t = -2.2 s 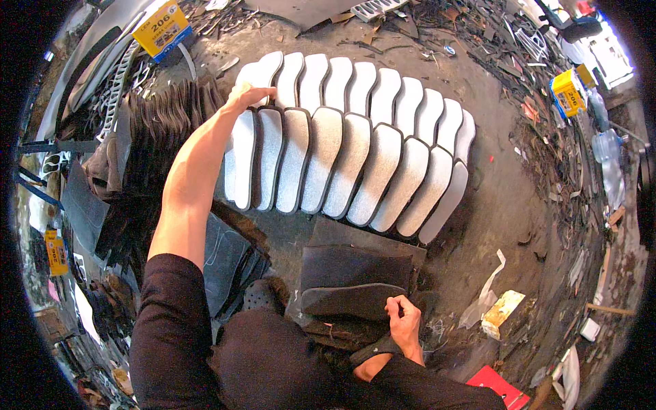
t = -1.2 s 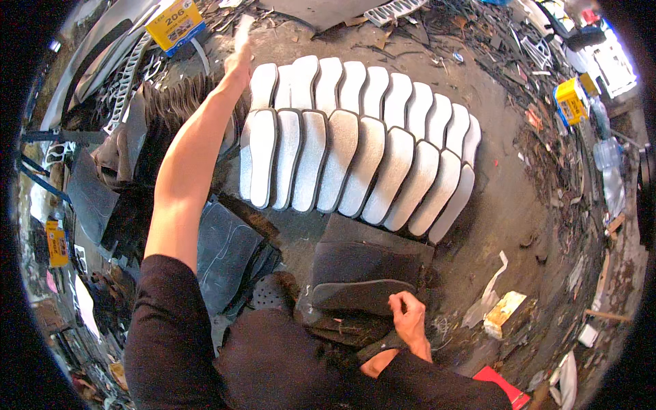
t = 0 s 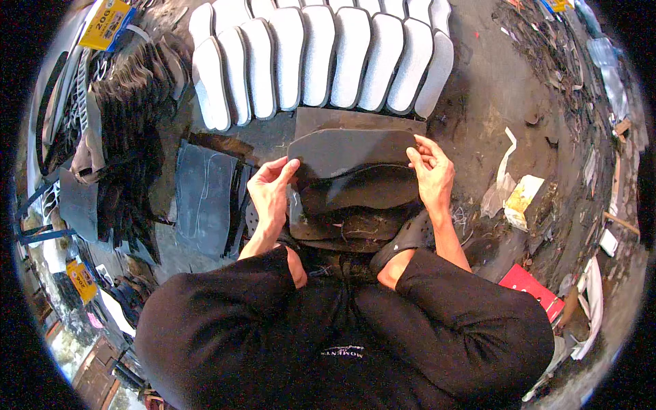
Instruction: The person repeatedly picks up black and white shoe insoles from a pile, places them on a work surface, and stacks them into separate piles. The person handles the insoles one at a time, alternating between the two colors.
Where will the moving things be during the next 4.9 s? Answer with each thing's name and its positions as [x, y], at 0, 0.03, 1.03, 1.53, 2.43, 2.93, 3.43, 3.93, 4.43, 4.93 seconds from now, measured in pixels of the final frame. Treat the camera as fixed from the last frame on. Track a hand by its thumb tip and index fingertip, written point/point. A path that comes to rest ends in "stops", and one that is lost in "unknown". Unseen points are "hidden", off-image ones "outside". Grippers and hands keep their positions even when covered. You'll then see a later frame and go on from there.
dark rectangular rubber sheet: [356, 172] [356, 172] [356, 172] [357, 181] [85, 130] stops
dark rectangular rubber sheet: [205, 199] [205, 199] [205, 199] [205, 199] [213, 186] [213, 186] [345, 160] [359, 156] stops
black and white insole: [198, 82] [198, 82] [198, 82] [198, 82] [198, 82] [198, 82] [198, 82] [204, 92] [161, 63] [400, 152]
left hand: [295, 162]/[287, 155] [296, 164]/[289, 157] [300, 160]/[289, 160] [298, 183]/[289, 178] [209, 181]/[189, 179] [205, 182]/[189, 182] [346, 219]/[360, 200] [238, 107]/[204, 95] [174, 95]/[185, 96] [316, 195]/[318, 173]
right hand: [409, 150]/[416, 138] [409, 151]/[416, 139] [403, 147]/[414, 143] [422, 161]/[423, 151] [417, 159]/[410, 155] [387, 167]/[381, 162] [405, 160]/[395, 154] [420, 169]/[432, 155] [423, 154]/[420, 140] [451, 173]/[450, 157]

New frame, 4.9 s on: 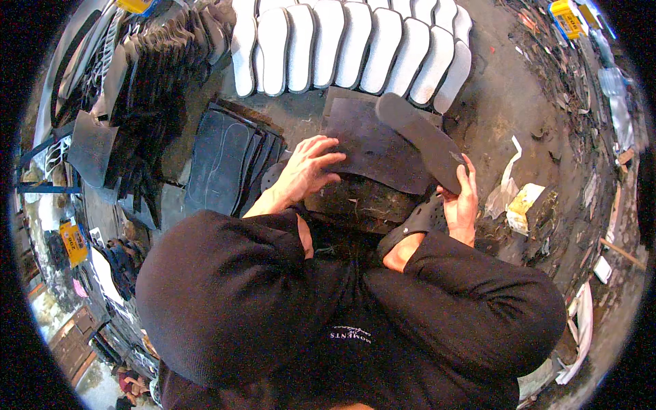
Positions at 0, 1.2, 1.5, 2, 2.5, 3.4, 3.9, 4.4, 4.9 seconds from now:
black and white insole: [420, 139] [381, 163] [380, 163] [378, 163] [378, 170] stops
black and white insole: [244, 53] [244, 53] [244, 53] [244, 53] [244, 53] [244, 53] [245, 54] outside [509, 57]
black and white insole: hidden hidden hidden hidden hidden hidden hidden [230, 2] [495, 61]
left hand: [336, 174]/[342, 152] [328, 156]/[321, 149] [327, 155]/[320, 147] [329, 154]/[322, 147] [318, 106]/[308, 104] outside outside outside unknown
right hand: [464, 166]/[463, 154] [428, 174]/[434, 161] [426, 175]/[432, 163] [422, 175]/[436, 178] [417, 167]/[423, 173] [400, 180]/[403, 182] [401, 178]/[403, 180] [401, 173]/[403, 175] [447, 88]/[498, 68]

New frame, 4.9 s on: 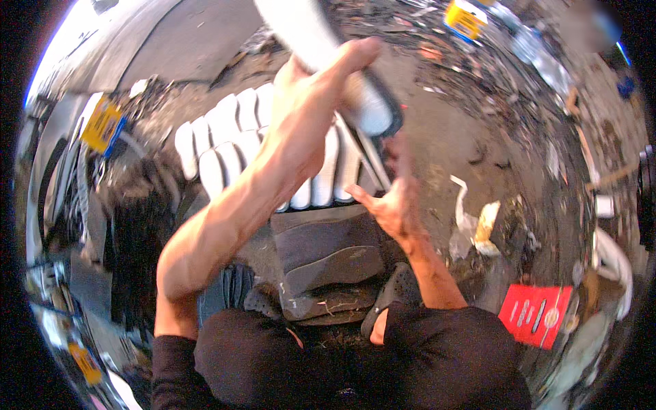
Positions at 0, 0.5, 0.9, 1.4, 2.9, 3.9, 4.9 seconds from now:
black and white insole: [323, 56] [287, 110] [180, 151] [323, 198] [326, 250] [323, 252] [320, 250]
black and white insole: [371, 159] [386, 179] [429, 190] stops
black and white insole: [364, 166] [381, 183] [449, 190] [442, 197] stops
left hand: [371, 50]/[351, 51] [282, 97]/[279, 103] [183, 160]/[196, 147] [328, 264]/[312, 232] [275, 263]/[275, 256] [278, 271]/[276, 265] [296, 267]/[272, 249]
right hand: [356, 188]/[393, 144] [424, 205]/[416, 182] [453, 197]/[457, 193] [391, 207]/[387, 190] [376, 243]/[378, 226] [372, 245]/[374, 233] [360, 248]/[365, 226]

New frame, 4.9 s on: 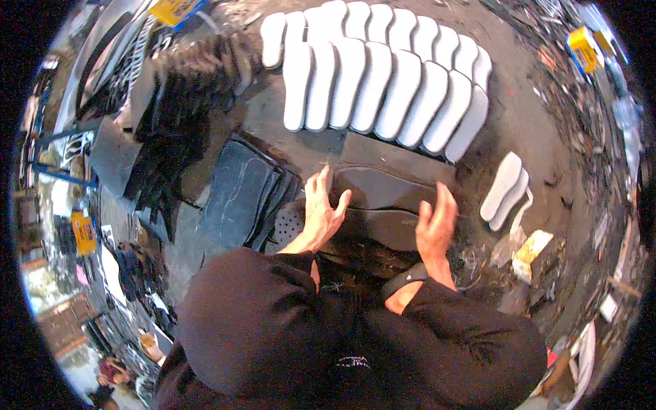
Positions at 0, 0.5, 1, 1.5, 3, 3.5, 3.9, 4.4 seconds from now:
dark rectangular rubber sheet: [383, 207] [378, 208] [130, 85] [127, 103] [138, 96] stops
black and white insole: [377, 228] [378, 235] [136, 110] hidden hidden hidden hidden hidden
black and white insole: [383, 190] [383, 190] [122, 77] hidden hidden hidden hidden hidden
dark rectangular rubber sheet: [239, 195] [239, 195] [239, 195] [239, 195] [240, 195] [379, 182] [385, 197] [391, 205]
left hand: [351, 196]/[334, 168] [333, 204]/[333, 196] [124, 104]/[107, 99] [90, 100]/[83, 97] [250, 194]/[241, 183] [337, 217]/[355, 183] [367, 240]/[391, 220] [366, 232]/[376, 211]
right hand: [422, 207]/[437, 187] [445, 205]/[442, 198] [432, 200]/[430, 192] [428, 208]/[424, 204] [419, 210]/[415, 205] [456, 183]/[405, 192] [444, 212]/[456, 203] [482, 200]/[508, 189]

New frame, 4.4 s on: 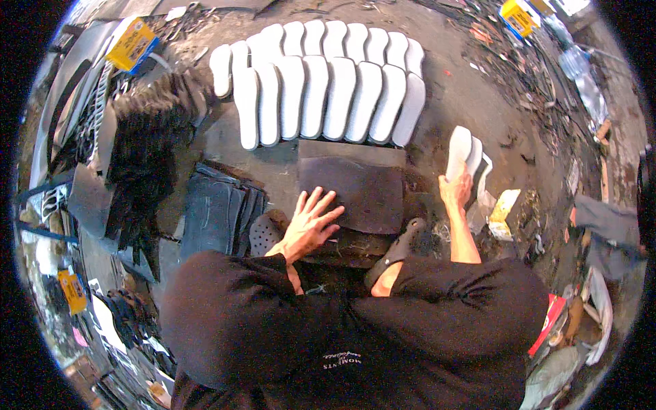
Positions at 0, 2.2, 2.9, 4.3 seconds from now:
black and white insole: [458, 155] [417, 165] [371, 186] [353, 210]
left hand: [337, 229]/[341, 208] [311, 232]/[317, 213] [313, 201]/[314, 193] [309, 208]/[299, 203]
right hand: [442, 177]/[464, 161] [457, 190]/[459, 184] [423, 196]/[427, 179] [396, 216]/[405, 203]

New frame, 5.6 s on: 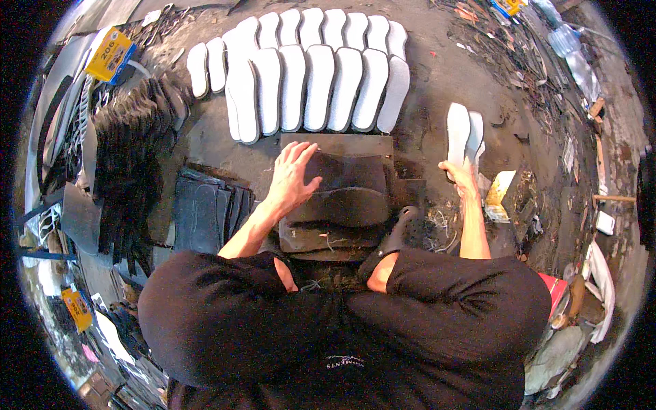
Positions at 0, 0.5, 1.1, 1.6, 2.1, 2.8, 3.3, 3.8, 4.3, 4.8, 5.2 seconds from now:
black and white insole: [458, 135] [475, 146] [472, 150] [409, 147] [436, 143] [332, 165] [333, 162] [333, 162] [332, 162] [326, 167] [317, 172]
black and white insole: [475, 135] [481, 150] [481, 152] [425, 141] [405, 123] [411, 130] stops
left hand: [316, 178]/[316, 148] [314, 196]/[326, 189] [322, 178]/[328, 156] [404, 165]/[378, 111] [375, 139]/[369, 114] [284, 183]/[274, 172] [282, 186]/[276, 178] [282, 188]/[277, 180] [286, 186]/[277, 180] [289, 188]/[277, 181] [281, 190]/[277, 181]
right hand: [439, 167]/[450, 160] [462, 163]/[468, 166] [469, 176]/[470, 174] [421, 205]/[430, 178] [459, 203]/[454, 187] [380, 178]/[388, 167] [384, 182]/[390, 172] [384, 181]/[388, 172] [381, 181]/[387, 173] [381, 183]/[392, 169] [397, 173]/[396, 168]

